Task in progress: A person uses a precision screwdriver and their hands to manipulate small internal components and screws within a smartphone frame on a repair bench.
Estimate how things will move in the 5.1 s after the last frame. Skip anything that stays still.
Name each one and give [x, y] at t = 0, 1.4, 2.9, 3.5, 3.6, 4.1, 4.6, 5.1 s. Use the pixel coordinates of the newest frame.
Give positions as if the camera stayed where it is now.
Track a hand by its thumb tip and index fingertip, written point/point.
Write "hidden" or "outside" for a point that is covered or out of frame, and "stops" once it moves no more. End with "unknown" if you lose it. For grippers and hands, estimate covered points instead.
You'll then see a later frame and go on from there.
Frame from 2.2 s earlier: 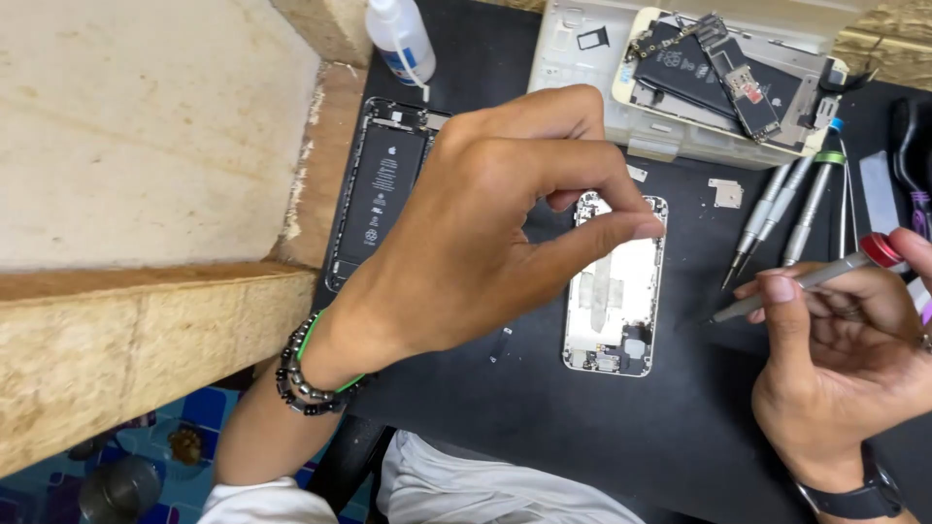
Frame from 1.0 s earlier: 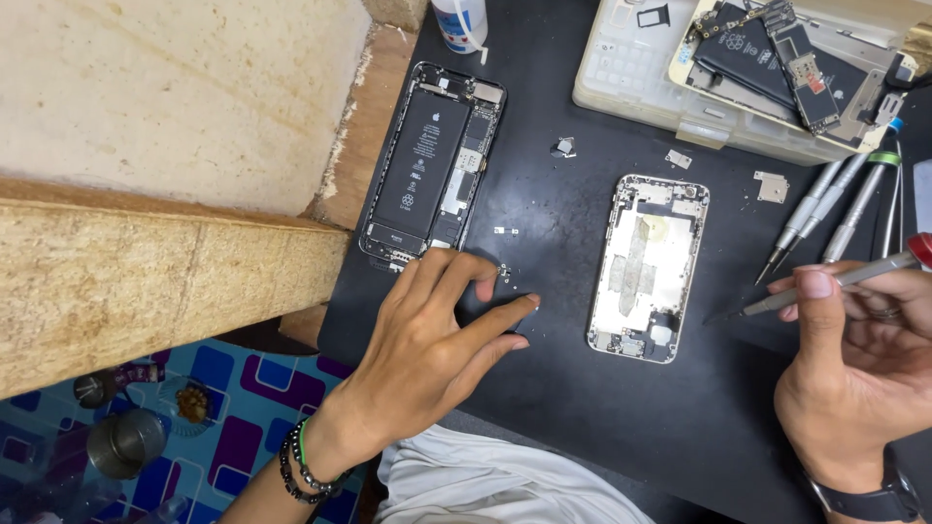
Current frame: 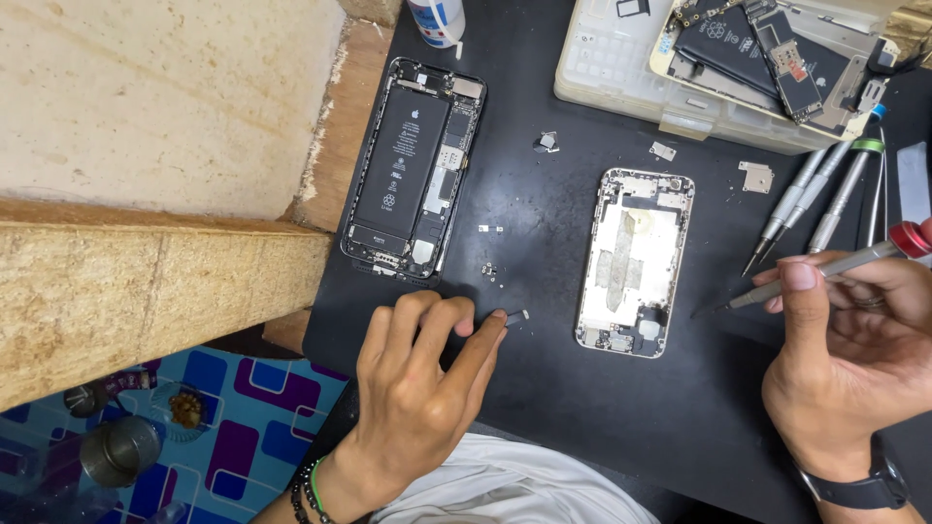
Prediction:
small dark metal bracket: [515, 317] [612, 315] [604, 315] [604, 318] [604, 318] [603, 319] hidden hidden
left hand: [490, 318]/[498, 318] [584, 316]/[582, 326] [575, 331]/[614, 314] [579, 333]/[620, 315] [580, 335]/[620, 316] [578, 334]/[621, 315] [585, 329]/[620, 309] [588, 330]/[621, 308]
right hand: [800, 254]/[818, 281] [799, 254]/[922, 232] [795, 253]/[920, 233] [793, 252]/[912, 237] [796, 253]/[918, 234] stops

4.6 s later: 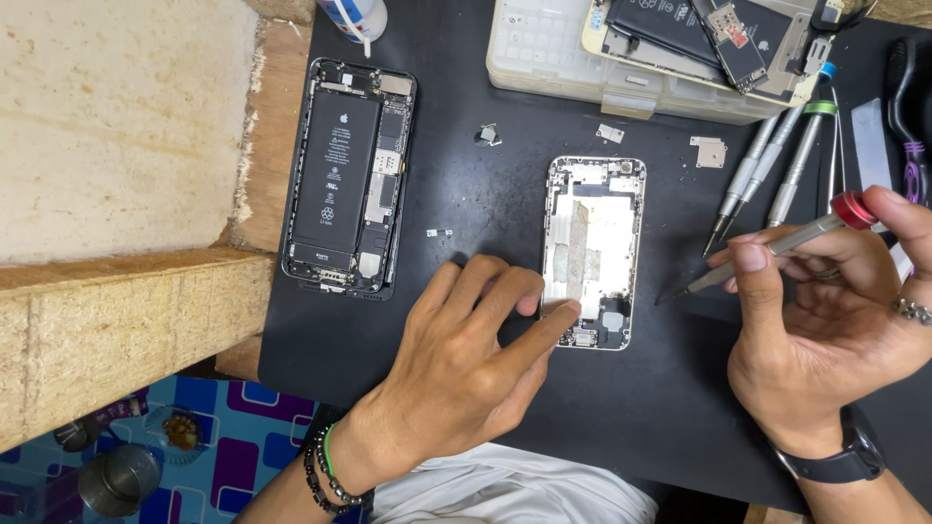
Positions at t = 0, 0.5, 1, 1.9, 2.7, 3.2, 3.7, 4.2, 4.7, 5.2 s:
red-capped precision screwdriver: [772, 250] [772, 251] [770, 252] [769, 250] [739, 320] [596, 300] [570, 305] [718, 254] [787, 252] [780, 255]
left hand: [540, 331]/[572, 308] [543, 332]/[572, 308] [536, 336]/[569, 317] [537, 334]/[570, 315] [413, 338]/[453, 321] [404, 347]/[445, 326] [408, 341]/[446, 322] [498, 329]/[513, 297] [633, 301]/[627, 268] [634, 297]/[627, 282]
right hand: [748, 231]/[870, 202] [751, 233]/[868, 198] [750, 234]/[871, 199] [749, 232]/[868, 197] [695, 310]/[782, 287] [575, 290]/[628, 295] [546, 297]/[584, 327] [716, 232]/[842, 210] [786, 230]/outside [779, 234]/[931, 220]

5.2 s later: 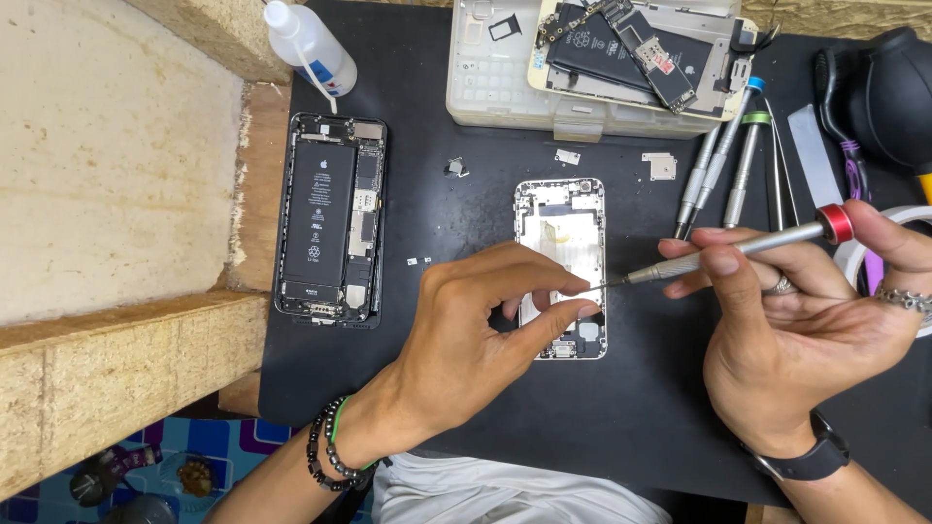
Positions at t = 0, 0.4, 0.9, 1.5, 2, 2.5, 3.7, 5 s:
red-capped precision screwdriver: [724, 255] [725, 259] [724, 256] [720, 257] [716, 256] [714, 256] [713, 279] [666, 348]
left hand: [592, 305]/[585, 291] [587, 302]/[582, 295] [582, 301]/[583, 296] [577, 298]/[577, 291] [575, 299]/[577, 289] [576, 302]/[578, 290] [518, 299]/[532, 286] [505, 362]/[533, 327]
right hand: [722, 236]/[845, 213] [727, 240]/[855, 223] [728, 240]/[845, 224] [718, 238]/[840, 225] [716, 238]/[834, 229] [715, 239]/[830, 237] [705, 262]/[805, 245] [696, 359]/[640, 338]

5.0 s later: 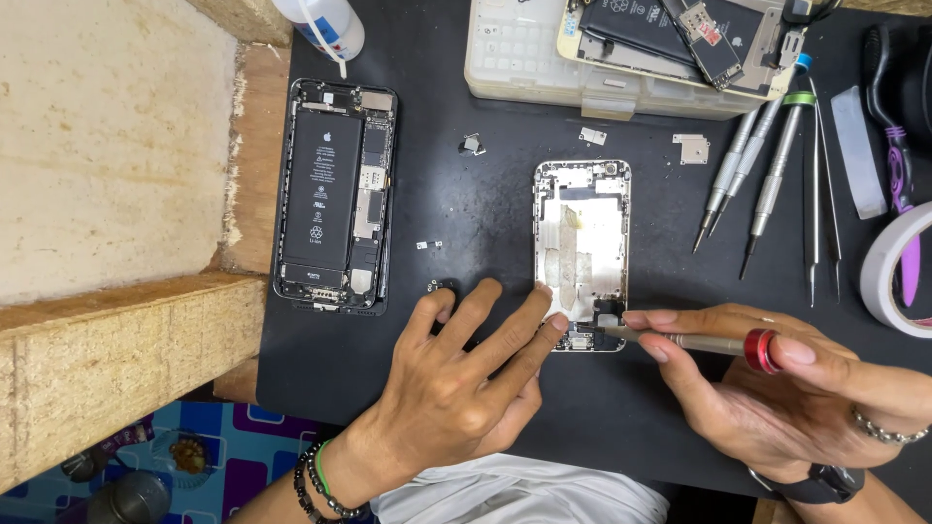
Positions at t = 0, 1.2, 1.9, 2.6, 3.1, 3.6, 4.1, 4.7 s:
red-capped precision screwdriver: [689, 342] [665, 370] [636, 361] [627, 358] [621, 361] [616, 360] [630, 356] [661, 305]
left hand: [524, 355]/[556, 320] [543, 361]/[557, 324] [542, 363]/[564, 319] [538, 360]/[558, 320] [539, 363]/[560, 319] [545, 369]/[567, 320] [535, 366]/[565, 316] [479, 369]/[512, 323]
right hand: [723, 355]/[660, 331] [607, 365]/[645, 350] [600, 381]/[655, 358] [615, 384]/[651, 368] [584, 384]/[646, 363] [601, 371]/[634, 361] [657, 373]/[605, 345] [645, 301]/[757, 248]

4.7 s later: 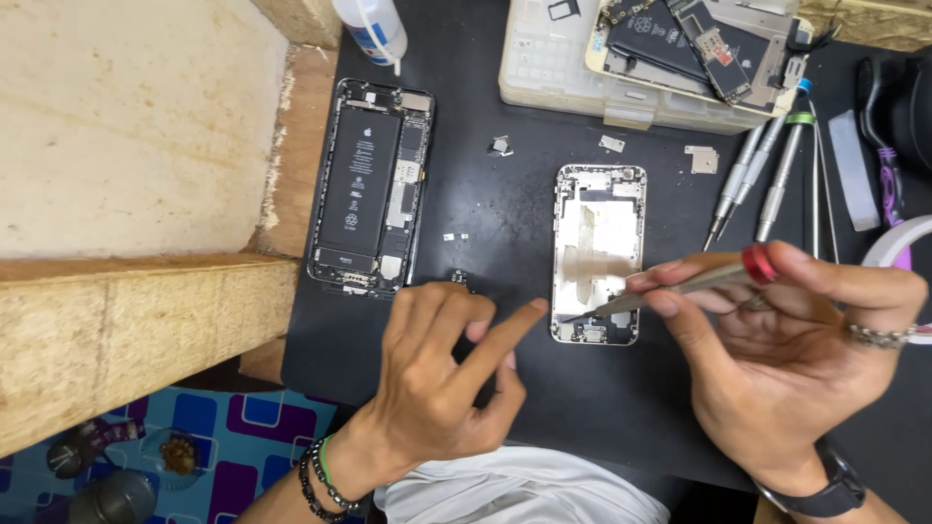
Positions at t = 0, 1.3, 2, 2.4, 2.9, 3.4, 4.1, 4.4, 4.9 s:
red-capped precision screwdriver: [673, 290] [604, 287] [602, 286] [602, 285] [603, 285] [602, 286] [600, 287] [601, 288] [604, 294]
left hand: [500, 349]/[534, 305] [511, 344]/[503, 331] [508, 342]/[501, 342] [510, 342]/[500, 342] [510, 342]/[500, 343] [521, 357]/[499, 336] [510, 343]/[500, 343] stops
right hand: [657, 289]/[761, 236] [610, 287]/[689, 245] [605, 287]/[683, 246] [607, 283]/[682, 243] [605, 285]/[685, 247] [604, 287]/[683, 246] [603, 286]/[684, 248] [600, 289]/[682, 252] [595, 292]/[688, 261]

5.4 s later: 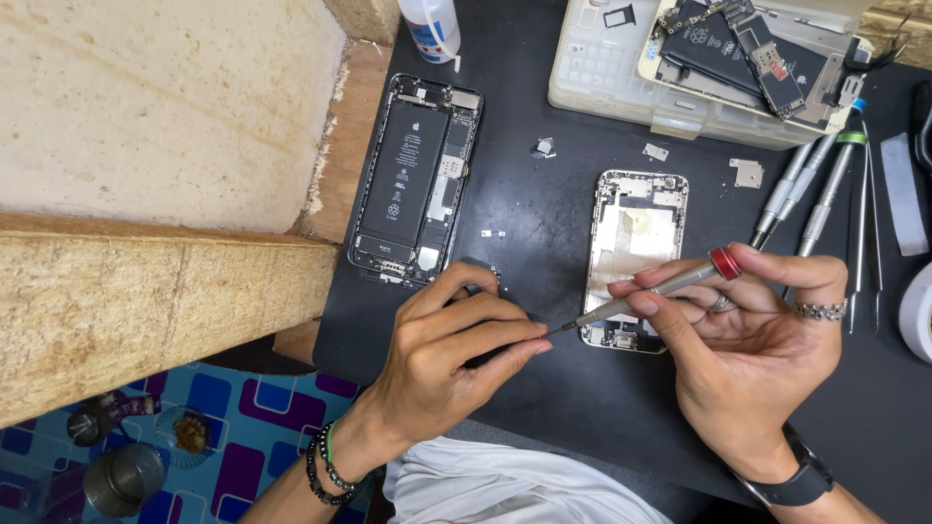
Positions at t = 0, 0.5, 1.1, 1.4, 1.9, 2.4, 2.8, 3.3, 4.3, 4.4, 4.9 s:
red-capped precision screwdriver: [648, 294] [648, 294] [701, 301] [687, 311] [687, 313] [671, 350] [654, 343] [639, 338] [621, 346] [621, 347] [653, 315]
left hand: [552, 338]/[540, 329] [553, 336]/[541, 327] [558, 338]/[543, 328] [561, 335]/[543, 330] [558, 335]/[544, 328] [559, 337]/[545, 330] [560, 339]/[545, 332] [544, 362]/[529, 347] [528, 367]/[510, 362] [528, 366]/[510, 363] [543, 373]/[537, 347]
right hand: [639, 294]/[739, 268] [638, 294]/[738, 264] [689, 284]/[742, 286] [664, 305]/[726, 319] [658, 304]/[729, 359] [654, 385]/[693, 351] [640, 353]/[701, 359] [626, 348]/[662, 339] [608, 351]/[626, 354] [613, 350]/[627, 352] [619, 333]/[756, 322]

